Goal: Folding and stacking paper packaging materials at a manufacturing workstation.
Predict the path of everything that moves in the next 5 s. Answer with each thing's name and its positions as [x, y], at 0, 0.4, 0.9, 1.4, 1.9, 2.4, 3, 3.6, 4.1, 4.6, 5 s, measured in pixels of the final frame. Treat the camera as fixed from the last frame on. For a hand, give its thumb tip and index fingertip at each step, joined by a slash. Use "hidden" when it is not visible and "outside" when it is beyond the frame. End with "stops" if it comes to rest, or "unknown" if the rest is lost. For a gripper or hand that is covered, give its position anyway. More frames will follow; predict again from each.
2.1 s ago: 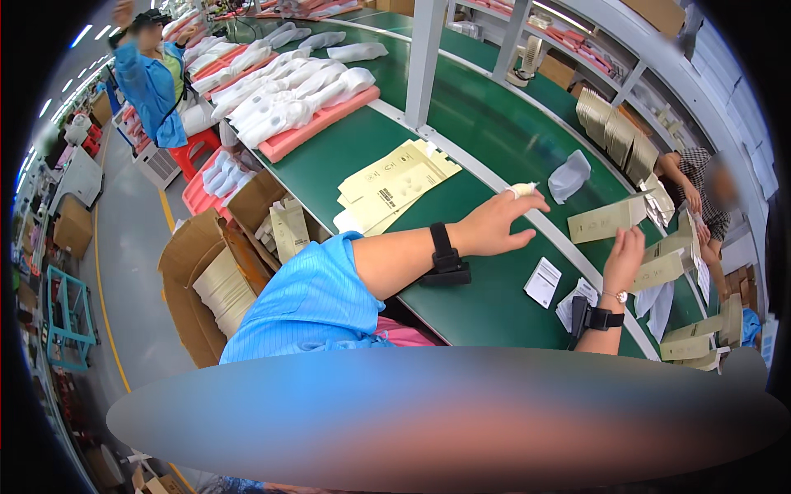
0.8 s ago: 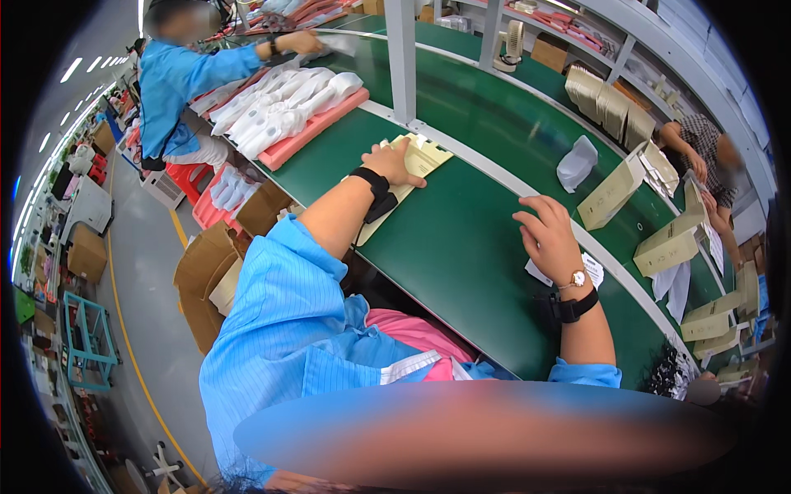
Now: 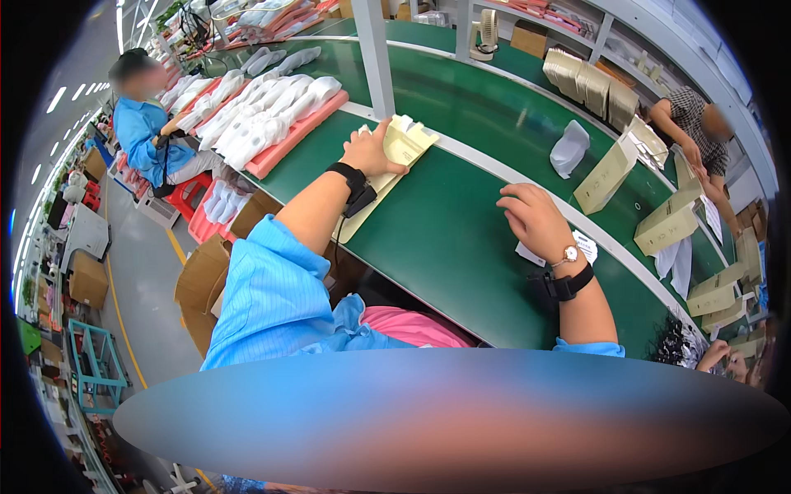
pale yellow product box: [386, 170] [504, 139] [522, 167] [511, 170] [499, 165] [500, 170] [512, 128] [484, 129] [496, 132] [509, 135] [507, 143]
small white printed leaflet: [528, 253] [528, 253] [528, 253] [528, 253] [528, 253] [528, 253] [528, 253] [528, 253] [516, 226] [559, 130] hidden
left hand: [403, 175]/[388, 123] [491, 183]/[497, 107] [511, 210]/[510, 170] [508, 223]/[506, 178] [505, 219]/[504, 171] [496, 224]/[515, 192] [487, 174]/[485, 127] [493, 166]/[475, 124] unknown
right hand: [511, 214]/[505, 205] [526, 203]/[537, 170] [513, 212]/[516, 186] [508, 219]/[525, 176] [508, 210]/[523, 167] [518, 200]/[526, 168] [517, 195]/[519, 172] [523, 256]/[519, 226] [526, 251]/[524, 239] [587, 171]/[583, 168] [534, 181]/[538, 173]

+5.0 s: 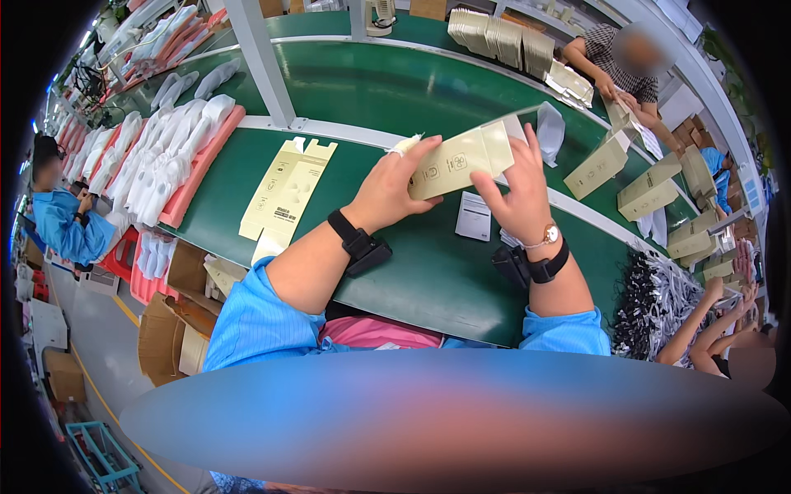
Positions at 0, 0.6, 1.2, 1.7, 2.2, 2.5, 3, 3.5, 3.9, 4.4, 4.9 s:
pale yellow product box: [462, 159] [523, 132] [543, 129] stops
pale yellow product box: [288, 195] [272, 196] [342, 170] [359, 168] [406, 138] [425, 159] [436, 176] [430, 184] [430, 173] [427, 174] [405, 126]
small white printed leaflet: [473, 216] [473, 216] [473, 216] [473, 216] [473, 216] [473, 216] [473, 216] [473, 216] [473, 216] [473, 216] [470, 195]
left hand: [438, 202]/[438, 137] [332, 159]/[321, 135] [412, 178]/[421, 138] [431, 200]/[435, 142] [418, 185]/[400, 120] [426, 190]/[406, 150] [426, 211]/[426, 170] [423, 210]/[424, 178] [425, 208]/[418, 159] [425, 198]/[423, 162] [404, 148]/[372, 107]
right hand: [482, 170]/[485, 159] [541, 129]/[551, 119] [560, 132]/[574, 125] [438, 181]/[449, 136] [454, 179]/[485, 123] [455, 195]/[483, 124] [464, 190]/[475, 126] [456, 180]/[445, 157] [445, 188]/[436, 155] [439, 184]/[440, 145] [443, 212]/[422, 181]

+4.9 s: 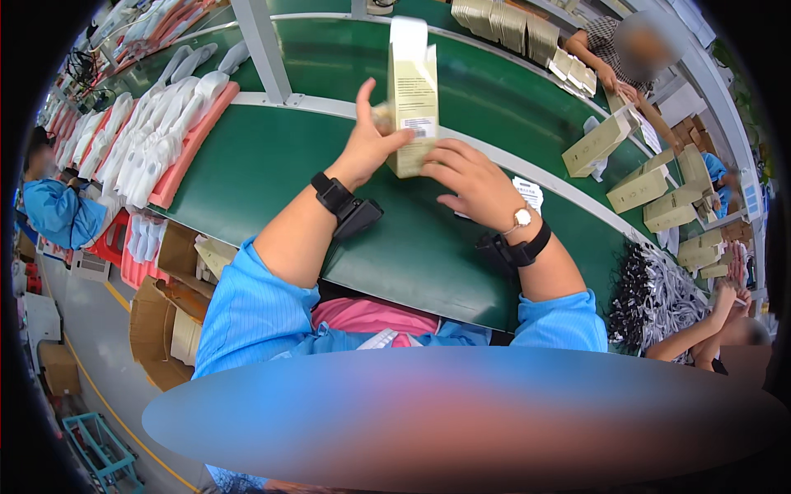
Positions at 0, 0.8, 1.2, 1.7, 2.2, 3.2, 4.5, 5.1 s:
pale yellow product box: [414, 107] [419, 110] [459, 137] [547, 96] [554, 123] [603, 149] stops
small white printed leaflet: [476, 187] [478, 165] [510, 120] hidden hidden hidden hidden hidden
thick stack of flat yellow boxes: hidden hidden hidden hidden hidden [255, 363] [255, 363] [242, 350]
left hand: [411, 130]/[376, 85] [417, 141]/[383, 82] [437, 182]/[435, 109] [434, 159]/[432, 110] [435, 153]/[442, 134] [173, 394]/[159, 392] [259, 355]/[234, 337] [250, 355]/[232, 345]
right hand: [448, 199]/[429, 166] [485, 162]/[484, 158] [495, 147]/[493, 142] [553, 113]/[564, 104] [554, 109]/[569, 92] [428, 232]/[408, 222] [443, 209]/[436, 197] [436, 209]/[431, 198]

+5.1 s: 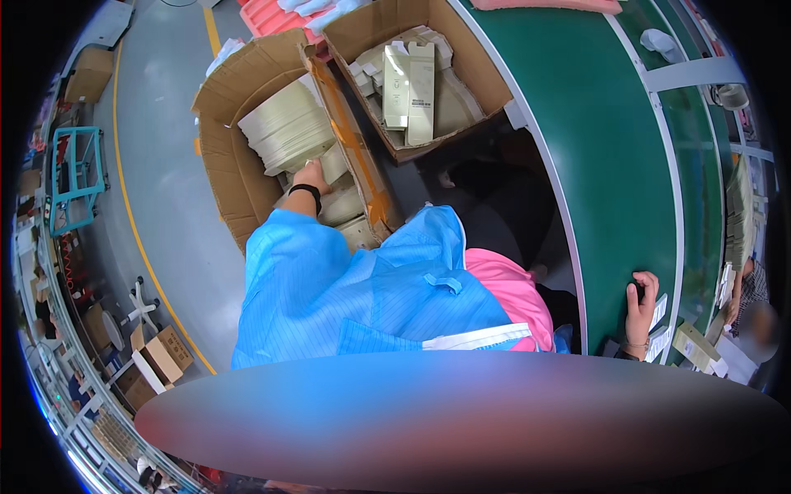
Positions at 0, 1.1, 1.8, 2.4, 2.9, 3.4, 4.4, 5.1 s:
thick stack of flat yellow boxes: [324, 179] [689, 163] [651, 134] [643, 123] [636, 113] stops
left hand: [328, 189]/[316, 164] [669, 144]/[657, 47] [654, 144]/[659, 90] [709, 237]/[726, 238] [594, 416]/[601, 413] [574, 428]/[581, 425] [623, 397]/[630, 401] [615, 453]/[622, 449]
right hand: [630, 286]/[635, 277] [623, 283]/[630, 266] [610, 275]/[616, 260] [611, 275]/[617, 260] [614, 278]/[621, 263] [614, 278]/[621, 263] [663, 317]/[664, 291] [637, 320]/[635, 309]

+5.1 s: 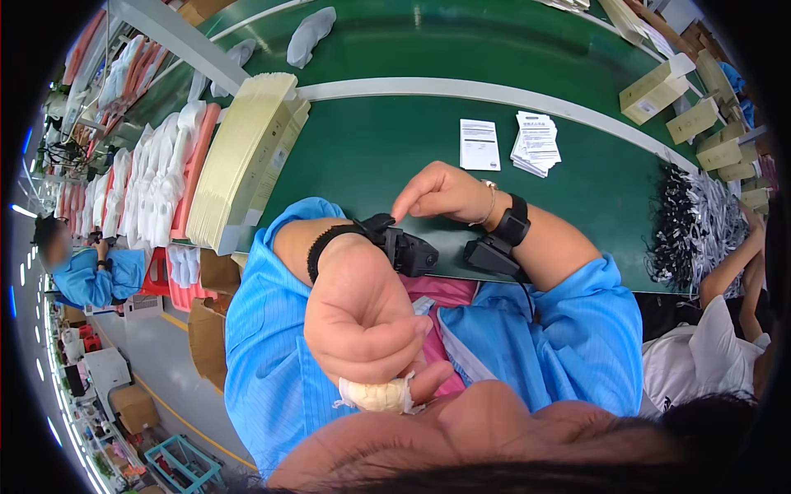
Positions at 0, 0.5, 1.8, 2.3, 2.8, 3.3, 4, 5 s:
left hand: [445, 381]/[447, 369] [430, 375]/[425, 368] [459, 358]/[443, 362] [474, 357]/[472, 343] [495, 340]/[484, 328] [503, 259]/[488, 252] [500, 243]/[491, 235] [489, 343]/[500, 328]
right hand: [408, 214]/[387, 217] [412, 212]/[378, 200] [434, 213]/[407, 213] [441, 215]/[412, 215] [432, 224]/[401, 225] [415, 201]/[377, 183] [412, 175]/[382, 154] [415, 221]/[396, 226]

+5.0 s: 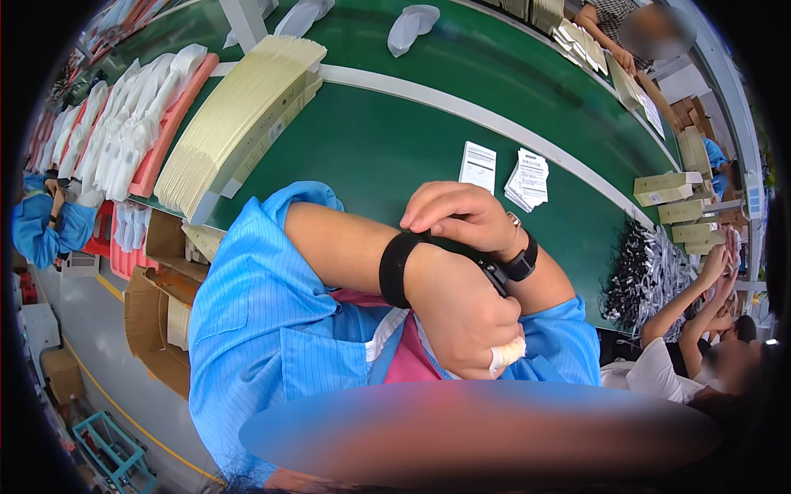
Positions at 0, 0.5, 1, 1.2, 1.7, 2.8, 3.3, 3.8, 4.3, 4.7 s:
left hand: [484, 354]/[497, 341] [482, 357]/[489, 337] [480, 365]/[494, 352] [475, 367]/[489, 354] [479, 370]/[480, 355] [503, 322]/[495, 312] [505, 314]/[503, 297] [513, 330]/[494, 310] [506, 345]/[494, 323] [502, 182]/[521, 168]
right hand: [431, 229]/[415, 231] [431, 239]/[424, 237] [439, 227]/[439, 225] [440, 224]/[440, 223] [426, 249]/[417, 245] [434, 232]/[410, 212] [430, 221]/[412, 201] [431, 239]/[409, 213] [438, 246]/[412, 219] [431, 186]/[424, 174]

